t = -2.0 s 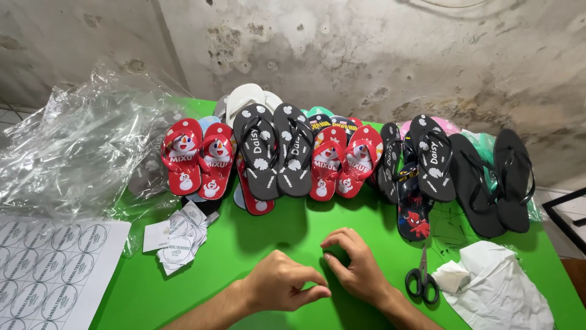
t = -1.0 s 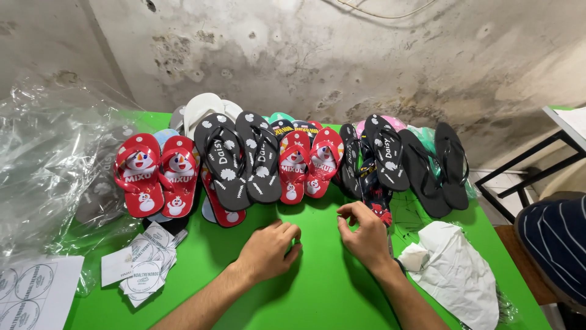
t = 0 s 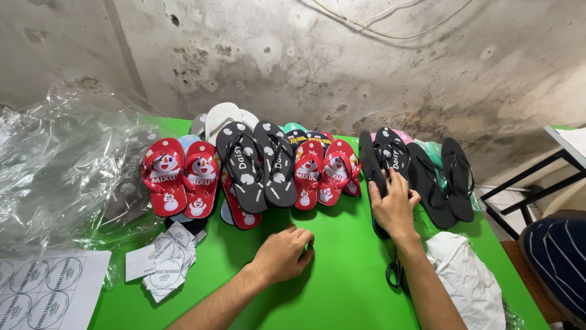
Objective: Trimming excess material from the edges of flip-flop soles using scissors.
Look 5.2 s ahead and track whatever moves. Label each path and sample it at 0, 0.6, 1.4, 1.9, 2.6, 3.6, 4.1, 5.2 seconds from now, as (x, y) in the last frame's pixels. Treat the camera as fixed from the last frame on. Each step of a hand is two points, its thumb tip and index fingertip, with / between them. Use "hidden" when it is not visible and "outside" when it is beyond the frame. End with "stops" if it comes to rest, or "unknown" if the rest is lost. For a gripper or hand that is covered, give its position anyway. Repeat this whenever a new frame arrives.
black Daisy flip-flop: (370, 165) (371, 164) (322, 206) (294, 182) (289, 175) (291, 178) (296, 188) (289, 182)
black Daisy flip-flop: (394, 160) (391, 160) (339, 183) (345, 200) (286, 274) stops
black-handled scissors: (395, 271) (395, 271) (395, 271) (395, 271) (395, 271) (381, 290) (344, 275) (333, 260)
left hand: (310, 251)/(306, 246) (311, 252)/(306, 247) (330, 245)/(318, 199) (294, 231)/(305, 196) (292, 207)/(298, 199) (294, 210)/(294, 206) (297, 216)/(291, 201) (296, 211)/(296, 207)
right hand: (372, 183)/(381, 173) (375, 181)/(375, 172) (325, 248)/(336, 211) (332, 261)/(346, 220) (351, 322)/(347, 286) (380, 300)/(380, 284) (344, 294)/(344, 269) (320, 263)/(323, 263)

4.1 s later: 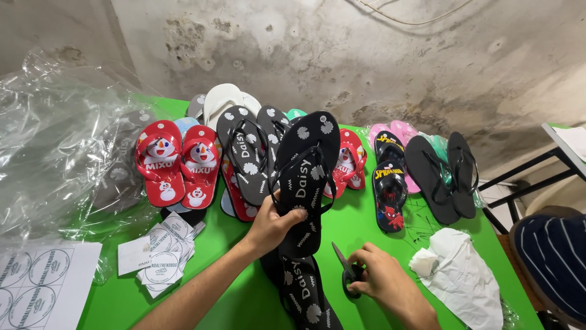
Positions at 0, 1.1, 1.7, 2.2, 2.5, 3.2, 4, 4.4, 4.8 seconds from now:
black-handled scissors: (348, 272) (340, 257) (344, 243) (336, 245) (338, 245) (338, 246) (336, 252) (340, 248) (335, 250)
left hand: (304, 211)/(296, 194) (303, 207)/(303, 202) (308, 213)/(306, 211) (310, 216)/(307, 209) (310, 217)/(307, 212) (310, 215)/(306, 208) (312, 219)/(307, 216) (312, 217)/(307, 210) (316, 220)/(312, 222)
right hand: (348, 292)/(348, 266) (326, 261)/(328, 261) (333, 250)/(323, 240) (325, 260)/(332, 236) (327, 258)/(331, 235) (323, 263)/(334, 243) (330, 260)/(327, 245) (322, 263)/(336, 250) (319, 267)/(329, 243)

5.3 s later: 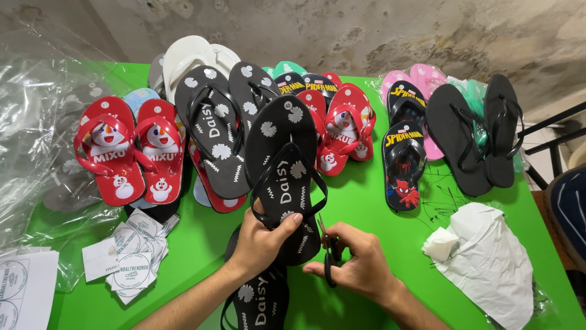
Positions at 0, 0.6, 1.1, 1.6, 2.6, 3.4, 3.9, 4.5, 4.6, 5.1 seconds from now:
black Daisy flip-flop: (283, 178) (286, 179) (279, 178) (275, 177) (272, 177) (274, 178) (275, 177) (275, 177) (277, 178) (272, 175)
left hand: (298, 214)/(293, 210) (299, 216)/(294, 214) (296, 213)/(290, 202) (293, 212)/(290, 200) (290, 211)/(287, 196) (290, 210)/(285, 194) (290, 210)/(286, 195) (291, 211)/(288, 194) (291, 211)/(287, 193) (293, 207)/(289, 203)
right hand: (304, 271)/(324, 242) (320, 255)/(323, 248) (312, 261)/(337, 253) (315, 251)/(316, 224) (315, 254)/(319, 226) (310, 262)/(315, 235) (307, 266)/(318, 239) (308, 266)/(319, 239) (307, 264)/(317, 239) (313, 265)/(321, 237)

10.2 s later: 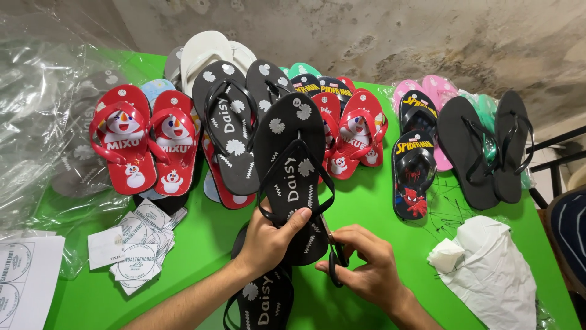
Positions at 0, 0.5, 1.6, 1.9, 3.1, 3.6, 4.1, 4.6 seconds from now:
black Daisy flip-flop: (291, 177) (286, 175) (291, 176) (288, 175) (288, 176) (292, 180) (317, 196) (303, 185)
black-handled scissors: (333, 248) (334, 247) (333, 250) (333, 245) (332, 263) (329, 267) (353, 248) (343, 266)
left hand: (306, 210)/(304, 206) (303, 208)/(300, 201) (307, 210)/(303, 205) (305, 209)/(300, 202) (292, 202)/(298, 205) (296, 207)/(299, 209) (307, 214)/(301, 222) (295, 230)/(310, 204)
right hand: (318, 267)/(329, 240) (317, 270)/(331, 240) (317, 264)/(328, 236) (319, 262)/(331, 236) (317, 284)/(324, 248) (311, 282)/(325, 252) (340, 265)/(345, 238) (333, 285)/(334, 252)

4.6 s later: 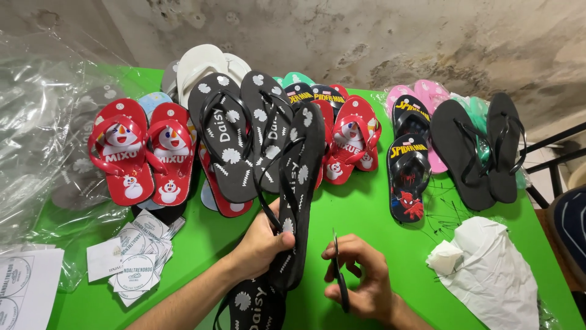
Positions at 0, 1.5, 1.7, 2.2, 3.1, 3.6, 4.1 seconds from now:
black Daisy flip-flop: (297, 192) (245, 181) (248, 183) (251, 175) stops
black-handled scissors: (338, 270) (326, 271) (327, 271) (326, 272) (326, 269) (325, 273) (329, 268)
left hand: (289, 236)/(305, 210) (288, 219)/(271, 197) (291, 223)/(271, 195) (295, 221)/(274, 197) stops
right hand: (328, 290)/(330, 257) (310, 292)/(319, 259) (314, 296)/(320, 260) (311, 296)/(318, 261) (311, 293)/(318, 261) (312, 298)/(317, 263) (313, 299)/(323, 260)

